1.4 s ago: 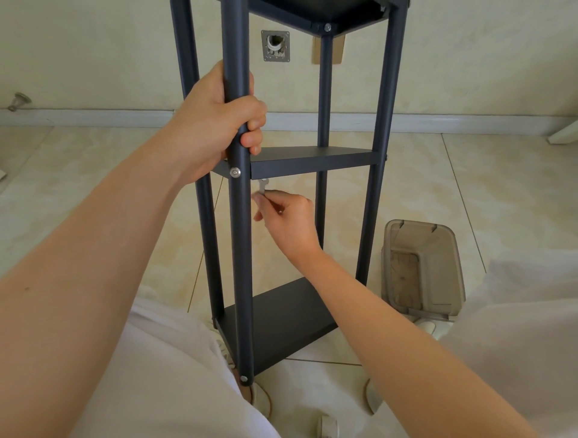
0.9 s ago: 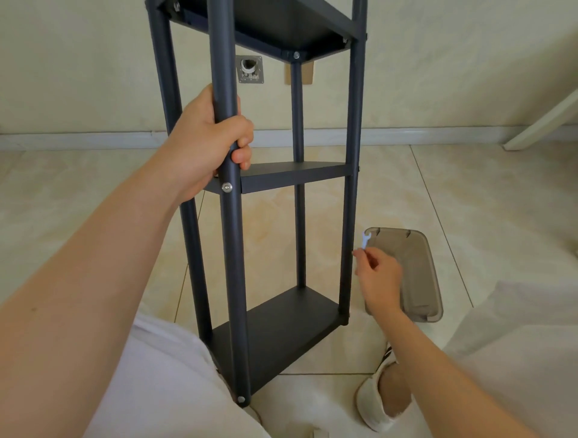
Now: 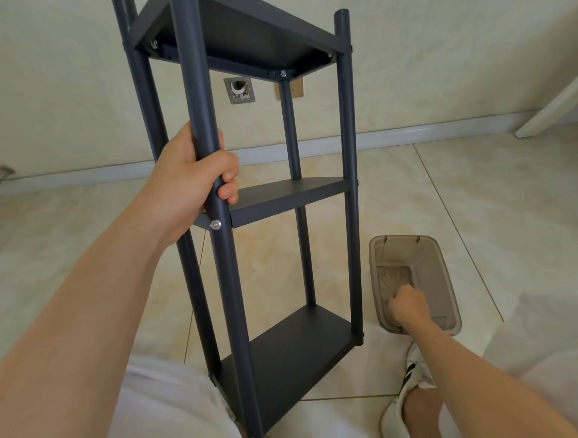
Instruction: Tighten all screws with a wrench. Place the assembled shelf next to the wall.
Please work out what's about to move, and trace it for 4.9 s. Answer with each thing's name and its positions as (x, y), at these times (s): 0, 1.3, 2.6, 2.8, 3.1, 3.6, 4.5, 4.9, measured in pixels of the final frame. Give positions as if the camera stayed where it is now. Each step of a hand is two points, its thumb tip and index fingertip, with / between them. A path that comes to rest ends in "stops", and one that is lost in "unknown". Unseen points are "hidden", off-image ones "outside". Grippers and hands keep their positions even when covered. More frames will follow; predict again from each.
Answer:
black three-tier shelf: (269, 200) (257, 163) hidden hidden hidden hidden outside outside
left hand: (235, 162)/(218, 149) (205, 99)/(196, 111) unknown
right hand: (399, 300)/(399, 309) (325, 103)/(328, 112) unknown

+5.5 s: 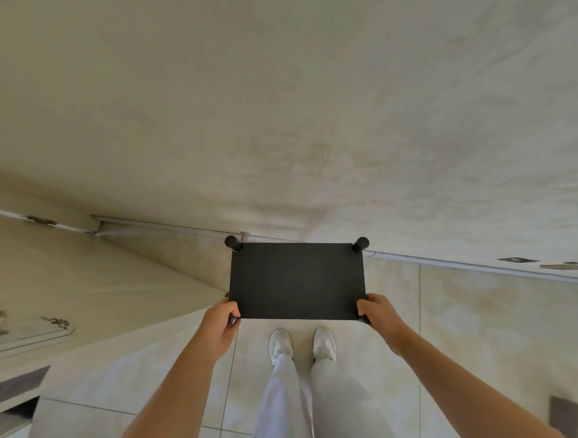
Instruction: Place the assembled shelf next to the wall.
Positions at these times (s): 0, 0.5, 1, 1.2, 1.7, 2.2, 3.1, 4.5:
black three-tier shelf: (297, 281) (294, 285) (294, 288) (294, 287) (280, 269) (268, 247) stops
left hand: (237, 318)/(228, 318) (236, 319)/(233, 316) (247, 280)/(243, 274) (249, 262)/(246, 267) (237, 239)/(234, 244) (226, 222)/(223, 230) (227, 216)/(224, 223) (226, 218)/(224, 224)
right hand: (359, 312)/(360, 314) (350, 316)/(348, 318) (346, 270)/(349, 266) (345, 256)/(348, 262) (324, 253)/(333, 253) (307, 228)/(320, 230) (310, 229)/(323, 230) (305, 232)/(323, 231)

